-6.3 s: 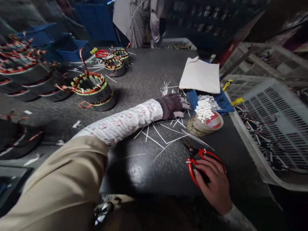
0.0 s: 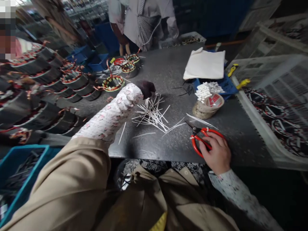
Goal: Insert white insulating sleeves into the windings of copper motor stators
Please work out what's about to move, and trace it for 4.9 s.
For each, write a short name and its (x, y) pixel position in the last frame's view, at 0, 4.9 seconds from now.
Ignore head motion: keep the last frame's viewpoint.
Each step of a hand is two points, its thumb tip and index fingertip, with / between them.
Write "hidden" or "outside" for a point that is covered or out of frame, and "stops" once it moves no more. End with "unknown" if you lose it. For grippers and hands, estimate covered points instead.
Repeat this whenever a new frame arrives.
bunch of loose white insulating sleeves: (152, 114) (157, 127)
left hand: (157, 94)/(155, 94) (149, 96)/(149, 92)
right hand: (200, 139)/(201, 138) (208, 145)/(210, 145)

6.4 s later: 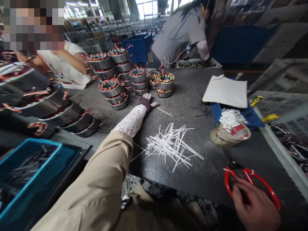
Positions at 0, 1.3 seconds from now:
left hand: (157, 103)/(149, 94) (146, 159)/(150, 122)
right hand: (234, 184)/(234, 186) (197, 183)/(207, 163)

